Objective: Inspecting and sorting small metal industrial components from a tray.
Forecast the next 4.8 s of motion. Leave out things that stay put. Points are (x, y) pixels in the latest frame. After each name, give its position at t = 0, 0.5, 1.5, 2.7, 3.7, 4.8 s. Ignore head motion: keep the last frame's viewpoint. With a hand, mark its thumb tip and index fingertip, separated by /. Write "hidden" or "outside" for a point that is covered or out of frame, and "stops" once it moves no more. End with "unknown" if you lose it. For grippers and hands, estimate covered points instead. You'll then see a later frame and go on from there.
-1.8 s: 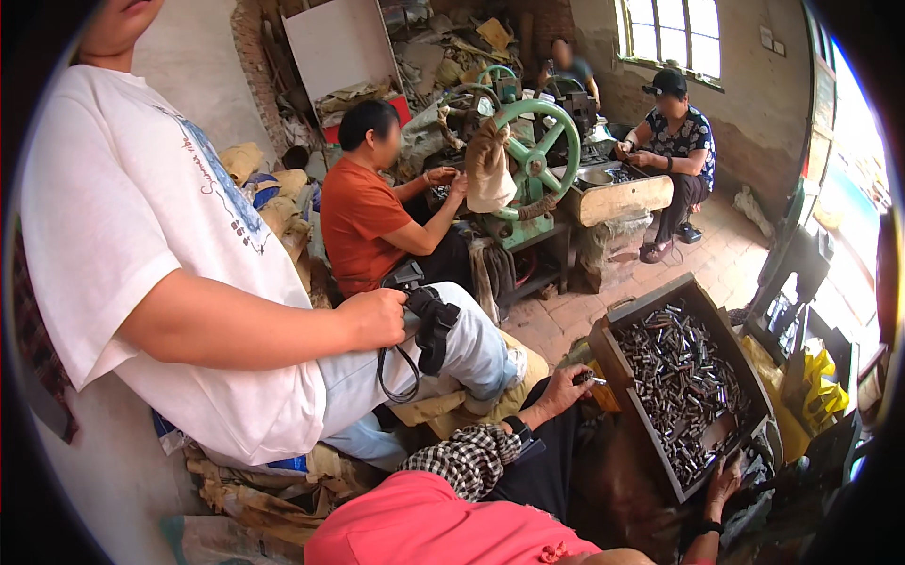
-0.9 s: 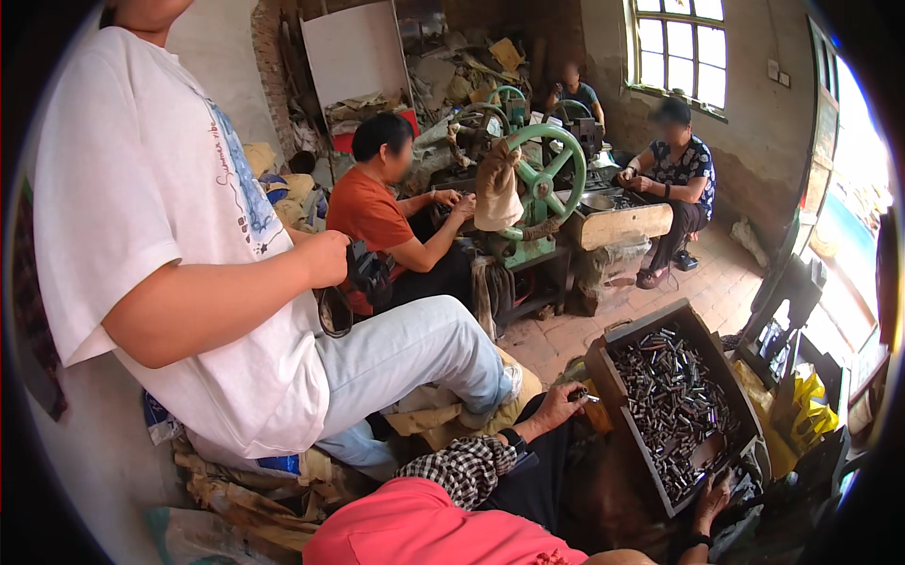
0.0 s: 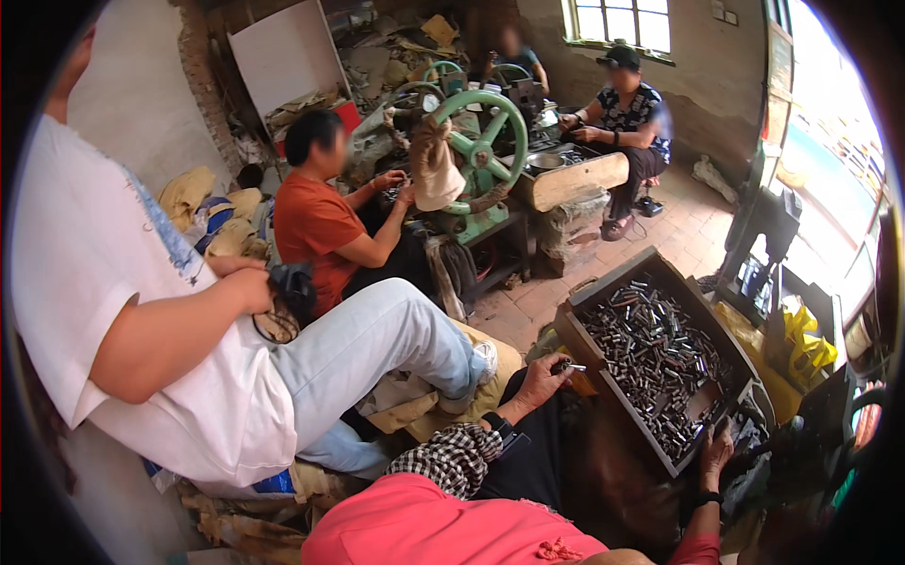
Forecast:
bunch of small metal sleeves: (564, 367) (568, 368) (579, 370) (581, 371) (582, 371) (610, 376)
left hand: (572, 369)/(572, 363) (578, 371)/(577, 364) (586, 373)/(586, 368) (590, 374)/(590, 369) (589, 376)/(590, 368) (615, 381)/(616, 374)

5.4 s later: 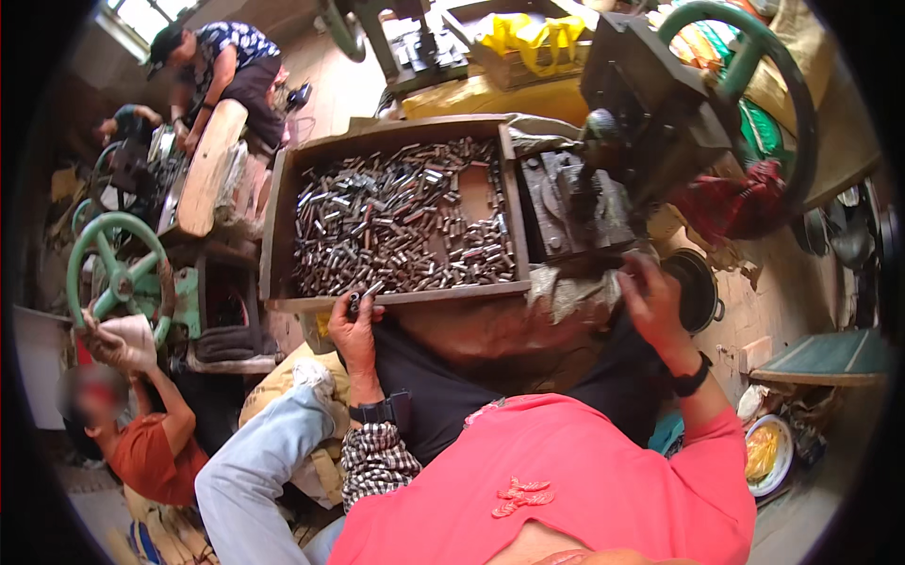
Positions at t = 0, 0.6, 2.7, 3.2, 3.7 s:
bunch of small metal sleeves: (359, 298) (398, 245) (546, 189) stops
dark green press handwheel: (735, 92) (744, 100) (734, 114) stops
red plaid cloth: (735, 202) (731, 201) (758, 216) (763, 212) (769, 209)
left hand: (366, 297)/(362, 290) (404, 244)/(403, 236) (554, 194)/(552, 192) stops
right hand: (617, 279)/(622, 258) (744, 220)/(757, 204) (775, 223)/(788, 204) unknown

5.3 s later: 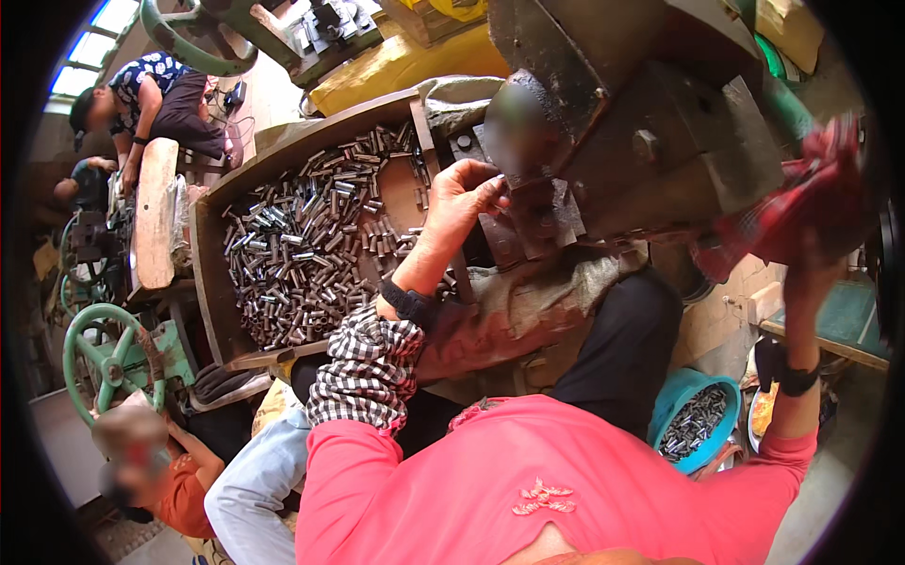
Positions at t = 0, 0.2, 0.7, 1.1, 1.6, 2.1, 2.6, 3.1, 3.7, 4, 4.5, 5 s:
bunch of small metal sleeves: (498, 184) (496, 181) (381, 277) hidden hidden hidden hidden hidden hidden hidden hidden hidden
red plaid cloth: (789, 205) (780, 209) (788, 197) (771, 210) (733, 238) stops
small shiny metal pin: hidden hidden hidden hidden hidden (425, 253) (439, 257) (435, 249) (430, 238) stops
left hand: (499, 180)/(498, 172) (496, 177)/(496, 174) (393, 277)/(389, 261) (409, 279)/(396, 267) (399, 295)/(393, 282) (397, 277)/(391, 275) (368, 288)/(356, 286) (293, 349)/(283, 349) stops
right hand: (814, 215)/(839, 187) (795, 220)/(823, 192) (837, 188)/(838, 120) unknown

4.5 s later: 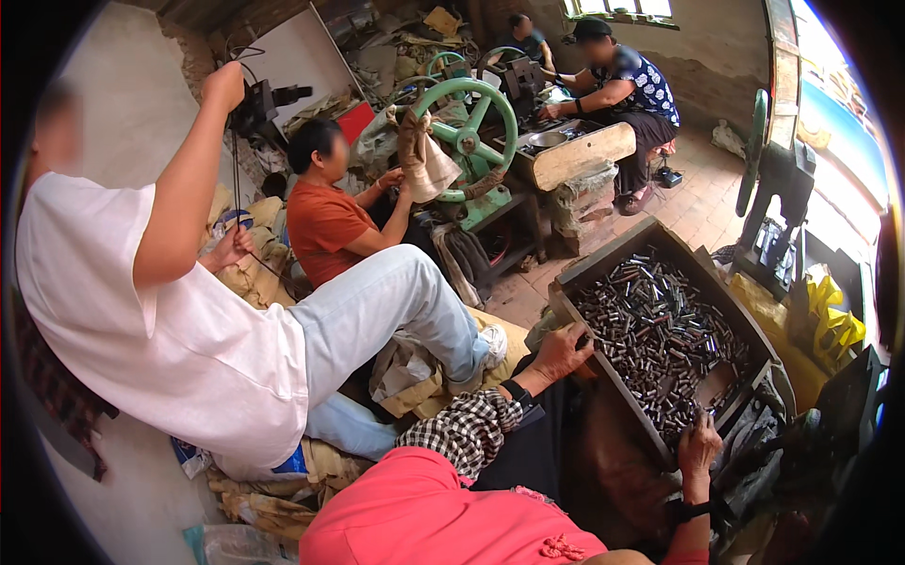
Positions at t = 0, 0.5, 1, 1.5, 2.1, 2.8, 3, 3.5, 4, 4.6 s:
left hand: (591, 341)/(586, 333) (591, 340)/(586, 331) (591, 340)/(586, 332) (591, 339)/(587, 332) (590, 338)/(585, 333) (591, 338)/(585, 333) (590, 338)/(585, 332) (590, 338)/(583, 332) (591, 338)/(584, 332) (604, 375)/(602, 369)
right hand: (693, 428)/(700, 412) (689, 427)/(696, 419) (687, 425)/(695, 424) (687, 425)/(695, 425) (685, 427)/(694, 425) (684, 427)/(694, 426) (683, 427)/(693, 427) (682, 427)/(693, 426) (685, 428)/(693, 428) (689, 432)/(695, 433)

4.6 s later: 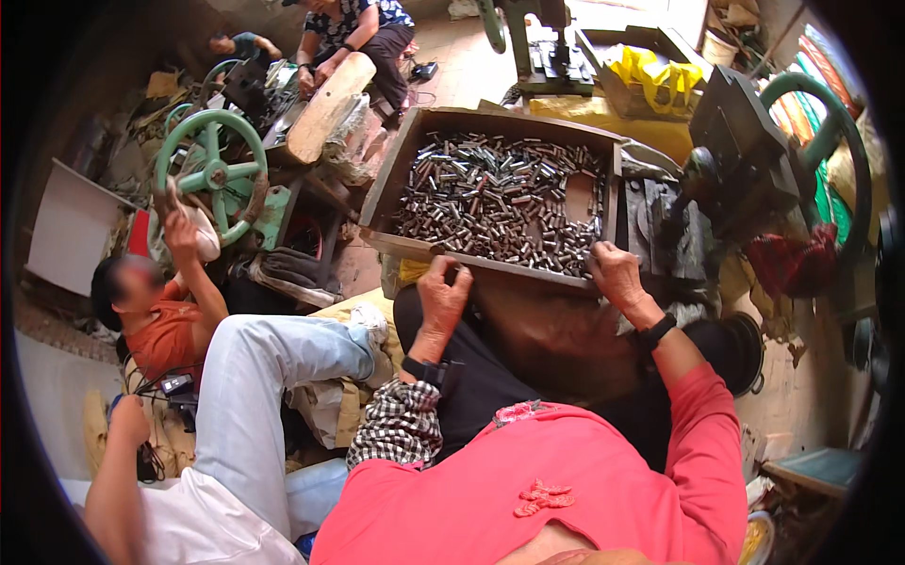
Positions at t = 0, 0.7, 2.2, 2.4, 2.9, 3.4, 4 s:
left hand: (468, 270)/(461, 266) (552, 330)/(560, 329) (567, 336)/(570, 338) (572, 342)/(575, 341) (580, 369)/(585, 346) (535, 238)/(534, 226) (546, 245)/(545, 240)
right hand: (591, 253)/(597, 249) (587, 337)/(582, 343) (591, 337)/(587, 348) (592, 340)/(588, 350) (581, 352)/(584, 359) (599, 232)/(601, 222) (600, 241)/(597, 237)

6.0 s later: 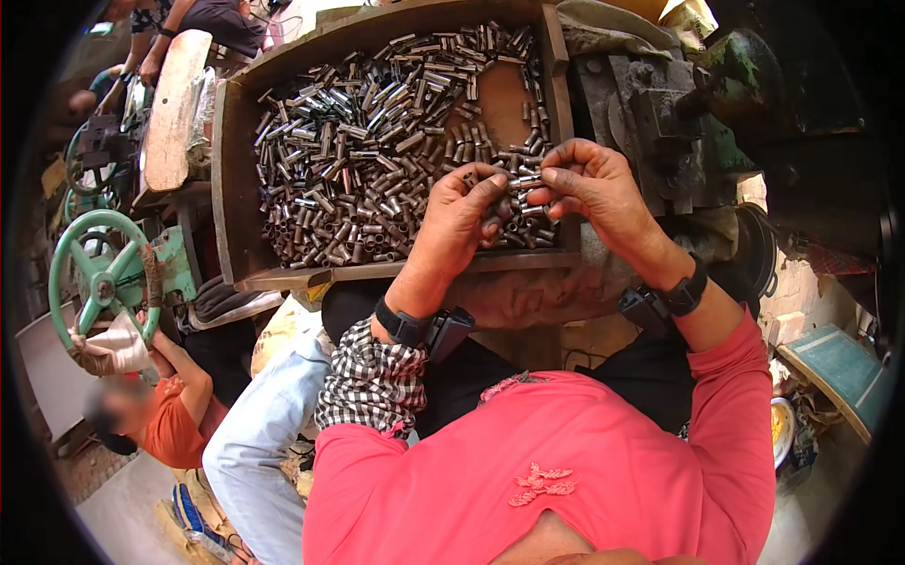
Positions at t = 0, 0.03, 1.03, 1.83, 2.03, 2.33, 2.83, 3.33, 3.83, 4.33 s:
small shiny metal pin: hidden hidden hidden hidden hidden hidden (543, 196) (548, 166) (545, 171) (540, 189)
left hand: (500, 176)/(505, 177) (500, 175)/(505, 177) (533, 205)/(532, 177) (426, 172)/(429, 159) (456, 177)/(461, 162) (499, 200)/(490, 177) (488, 199)/(481, 196) (494, 190)/(484, 186) (517, 183)/(519, 182) (508, 180)/(508, 177)
right hand: (550, 170)/(545, 166) (550, 171)/(545, 167) (542, 197)/(541, 182) (507, 95)/(516, 94) (497, 79)/(508, 70) (506, 82)/(513, 73) (544, 194)/(556, 185) (551, 177)/(554, 170) (553, 179)/(549, 170) (543, 189)/(539, 183)

